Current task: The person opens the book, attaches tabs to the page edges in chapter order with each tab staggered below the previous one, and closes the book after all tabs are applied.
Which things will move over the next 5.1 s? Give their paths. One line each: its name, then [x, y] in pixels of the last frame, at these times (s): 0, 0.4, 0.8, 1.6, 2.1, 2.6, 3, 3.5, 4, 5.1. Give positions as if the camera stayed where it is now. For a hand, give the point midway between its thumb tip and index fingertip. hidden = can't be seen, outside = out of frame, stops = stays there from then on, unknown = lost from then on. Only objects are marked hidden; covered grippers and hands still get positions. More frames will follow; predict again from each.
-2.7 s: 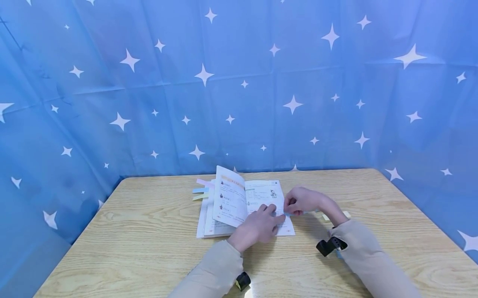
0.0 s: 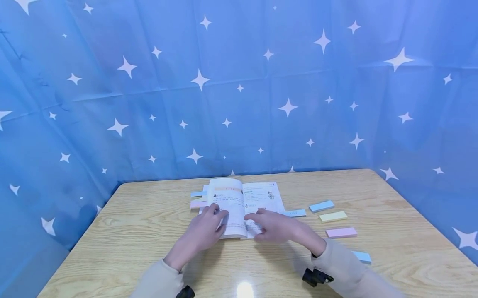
paperback book with illustrated cover: [243, 209] [244, 210] [243, 210] [243, 209] [233, 208] [233, 208] [237, 208] [246, 204] [250, 204] hidden
left hand: [232, 221] [222, 225] [214, 227] [207, 225] [205, 212] [225, 204] [240, 211] [252, 218] [255, 225] unknown
right hand: [255, 228] [244, 232] [241, 229] [241, 229] [234, 227] [238, 210] [241, 195] [255, 194] [269, 211] unknown

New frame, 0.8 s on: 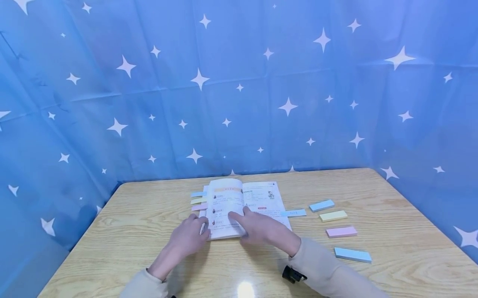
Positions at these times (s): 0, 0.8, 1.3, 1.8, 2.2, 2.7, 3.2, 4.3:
paperback book with illustrated cover: [243, 209] [243, 208] [233, 208] [233, 208] [237, 208] [246, 204] [250, 204] hidden
left hand: [214, 227] [207, 225] [205, 212] [225, 204] [240, 210] [252, 218] [255, 225] unknown
right hand: [241, 229] [241, 228] [234, 226] [238, 210] [241, 195] [255, 193] [269, 210] unknown

